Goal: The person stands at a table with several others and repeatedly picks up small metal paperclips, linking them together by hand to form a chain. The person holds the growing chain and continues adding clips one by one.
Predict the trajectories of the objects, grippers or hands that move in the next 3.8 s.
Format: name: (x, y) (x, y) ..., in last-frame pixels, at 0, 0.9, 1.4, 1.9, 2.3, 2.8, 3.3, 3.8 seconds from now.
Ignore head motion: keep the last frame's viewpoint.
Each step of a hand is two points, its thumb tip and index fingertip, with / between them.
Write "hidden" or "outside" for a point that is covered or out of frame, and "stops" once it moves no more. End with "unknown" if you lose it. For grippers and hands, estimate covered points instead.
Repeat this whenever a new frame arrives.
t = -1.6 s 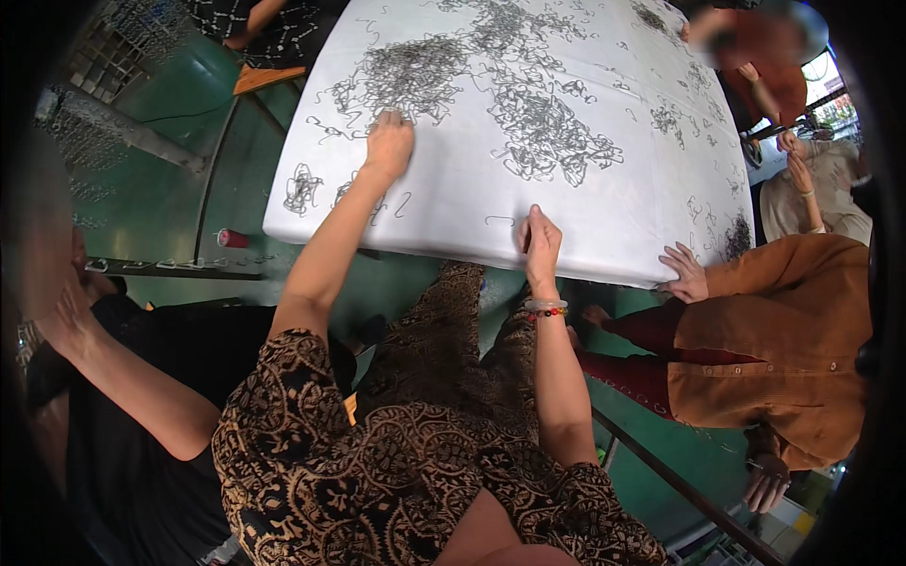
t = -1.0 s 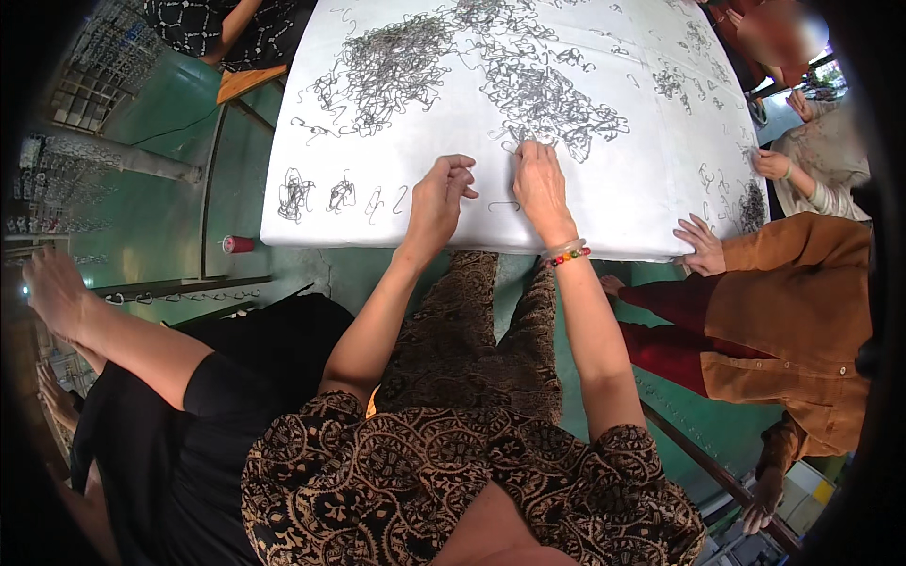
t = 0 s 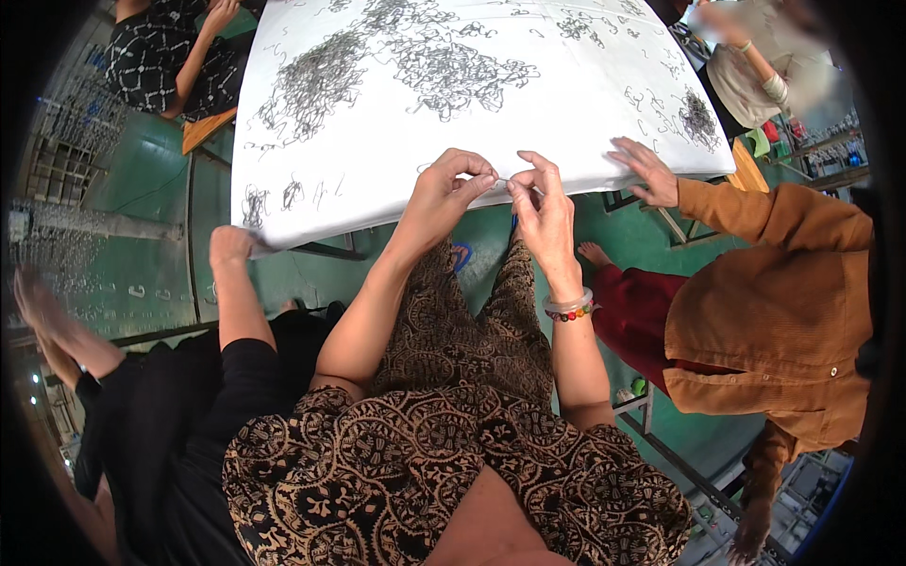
short metal clip chain: (501, 180) (484, 185) (476, 179) (513, 179) (539, 185) (550, 208) (553, 240) (545, 245)
C-shaped metal clip: hidden (520, 106) (503, 119) (520, 172) hidden hidden hidden hidden
left hand: (490, 180)/(490, 176) (468, 186)/(473, 186) (465, 184)/(467, 180) (497, 189)/(498, 181) (340, 100)/(340, 98) (344, 105)/(342, 106) (381, 136)/(382, 133) (429, 153)/(432, 150)
right hand: (515, 186)/(519, 155) (520, 109)/(521, 107) (511, 131)/(509, 129) (518, 179)/(519, 175) (540, 191)/(547, 190) (558, 214)/(564, 213) (552, 246)/(558, 245) (547, 254)/(551, 252)

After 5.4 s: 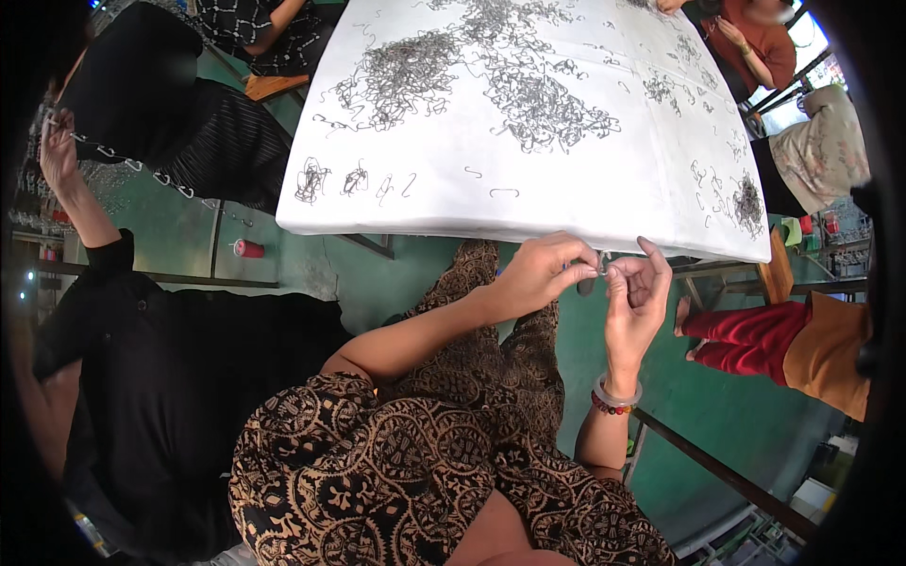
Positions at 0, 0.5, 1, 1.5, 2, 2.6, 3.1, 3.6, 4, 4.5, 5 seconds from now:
short metal clip chain: (602, 265) (599, 275) (614, 283) (610, 295) (623, 297) (622, 291) (612, 300) (569, 295) (571, 294) (626, 294) (616, 276)
small S-shaped wire hook: (474, 173) (497, 165) hidden hidden hidden hidden hidden hidden hidden hidden hidden
C-shaped metal clip: hidden hidden hidden hidden hidden hidden hidden (570, 134) (604, 210) (630, 297) hidden
left hand: (587, 274)/(586, 264) (505, 184)/(507, 171) (430, 155)/(433, 148) (385, 120)/(382, 121) (383, 100)/(382, 97) (613, 290)/(618, 284) (600, 298)/(605, 291) (579, 285)/(583, 281) (574, 290)/(580, 285) (618, 284)/(621, 279) (587, 280)/(598, 258)
right hand: (614, 269)/(642, 240) (634, 279)/(660, 262) (650, 288)/(674, 271) (650, 298)/(678, 285) (650, 300)/(679, 289) (616, 294)/(646, 285) (612, 210)/(610, 201) (565, 150)/(564, 143) (621, 213)/(623, 210) (636, 301)/(638, 293) (624, 279)/(632, 268)

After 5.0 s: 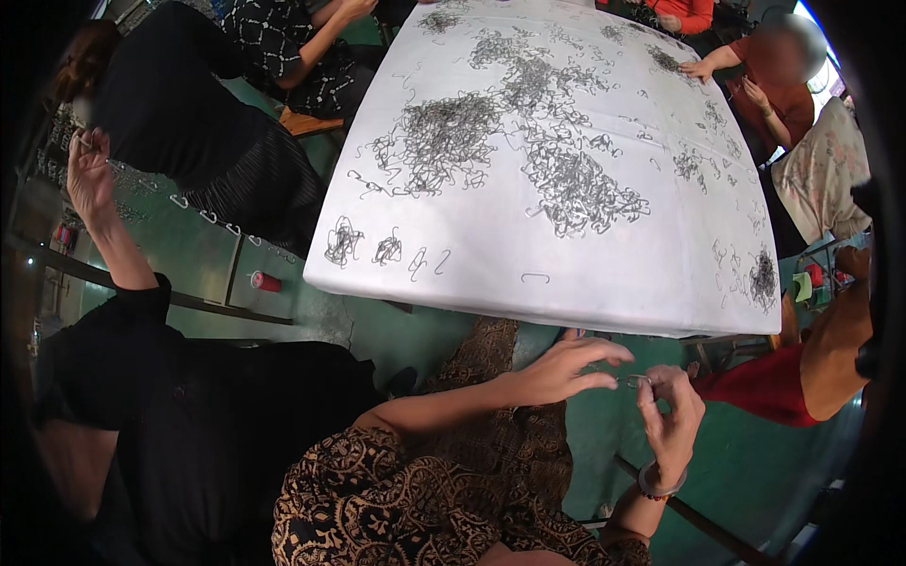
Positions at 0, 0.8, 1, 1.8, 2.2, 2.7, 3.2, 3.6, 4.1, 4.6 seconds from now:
short metal clip chain: (636, 382) (611, 382) (613, 380) (629, 384) (623, 382) (620, 377) (631, 370) (617, 368) (614, 374) (624, 392)
C-shaped metal clip: hidden hidden hidden hidden (584, 231) (642, 297) (637, 368) hidden hidden hidden
left hand: (607, 379)/(619, 358) (496, 197)/(495, 191) (567, 298)/(569, 294) (618, 384)/(620, 374) (612, 385)/(615, 378) (610, 380)/(612, 370) (615, 377)/(619, 366) (493, 192)/(492, 186) (495, 187)/(492, 186) (624, 384)/(628, 376)
right hand: (642, 385)/(652, 377) (645, 381)/(642, 375) (635, 381)/(635, 373) (634, 388)/(648, 369) (599, 254)/(593, 234) (642, 303)/(659, 274) (641, 372)/(674, 354) (645, 368)/(677, 355) (640, 376)/(673, 360) (627, 382)/(661, 371)

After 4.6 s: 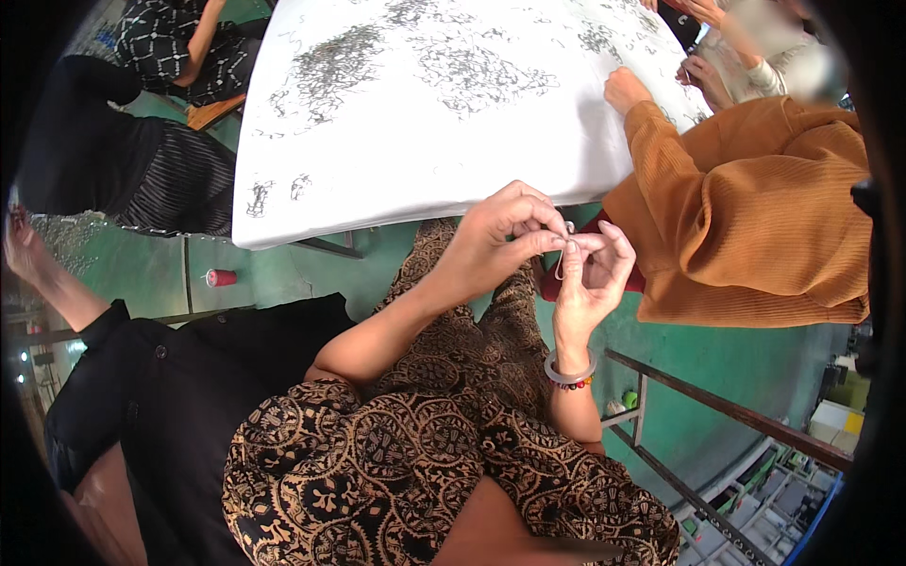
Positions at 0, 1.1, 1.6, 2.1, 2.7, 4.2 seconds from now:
short metal clip chain: (563, 252) (556, 246) (575, 246) (568, 253) (557, 253) (532, 239)
left hand: (558, 239)/(560, 230) (378, 133)/(371, 132) (567, 250)/(570, 236) (557, 252)/(560, 246) (551, 250)/(553, 245) (402, 135)/(402, 130)
right hand: (566, 242)/(601, 222) (583, 246)/(612, 229) (570, 254)/(603, 238) (556, 181)/(556, 166) (487, 114)/(485, 104) (593, 225)/(604, 211)

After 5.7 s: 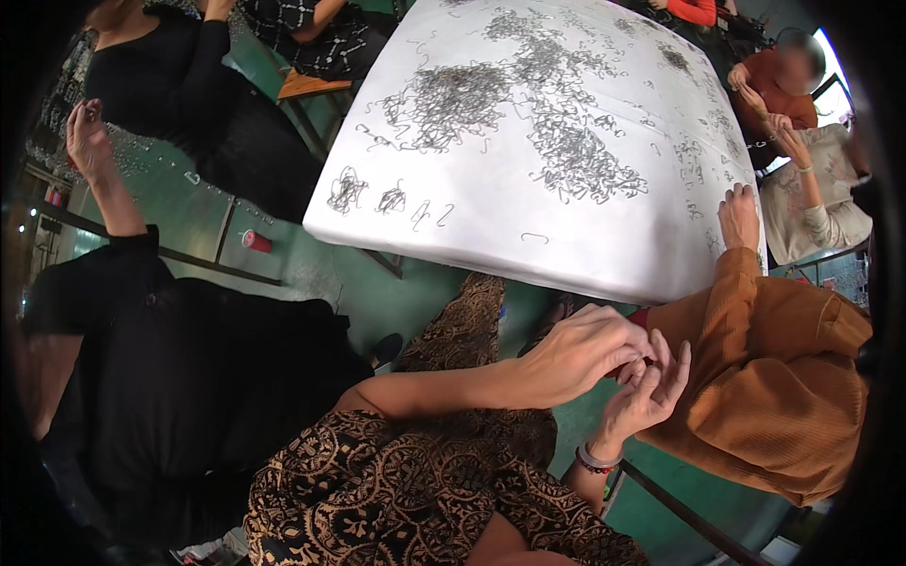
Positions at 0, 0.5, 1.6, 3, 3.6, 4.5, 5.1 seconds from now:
short metal clip chain: (646, 362) (617, 366) (641, 338) (645, 388) (701, 508) (700, 551) (724, 512)
left hand: (631, 360)/(637, 349) (610, 368)/(613, 358) (622, 346)/(631, 327) (599, 239)/(600, 239) (741, 497)/(747, 491) (739, 529)/(751, 506) (756, 492)/(750, 469)
right hand: (651, 358)/(672, 339) (565, 205)/(570, 202) (646, 348)/(671, 340) (647, 382)/(667, 379) (719, 503)/(735, 515) unknown

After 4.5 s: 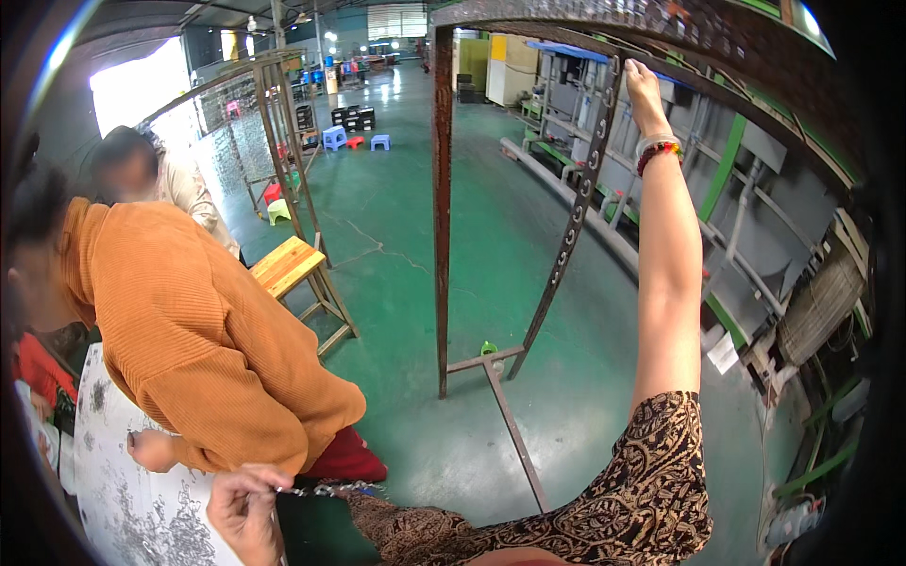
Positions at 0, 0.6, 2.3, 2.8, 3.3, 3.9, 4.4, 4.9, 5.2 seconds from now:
short metal clip chain: (326, 491) (250, 541) outside hidden hidden hidden hidden outside outside
left hand: (267, 489)/(254, 470) (216, 532)/(215, 533) outside outside outside outside outside outside outside

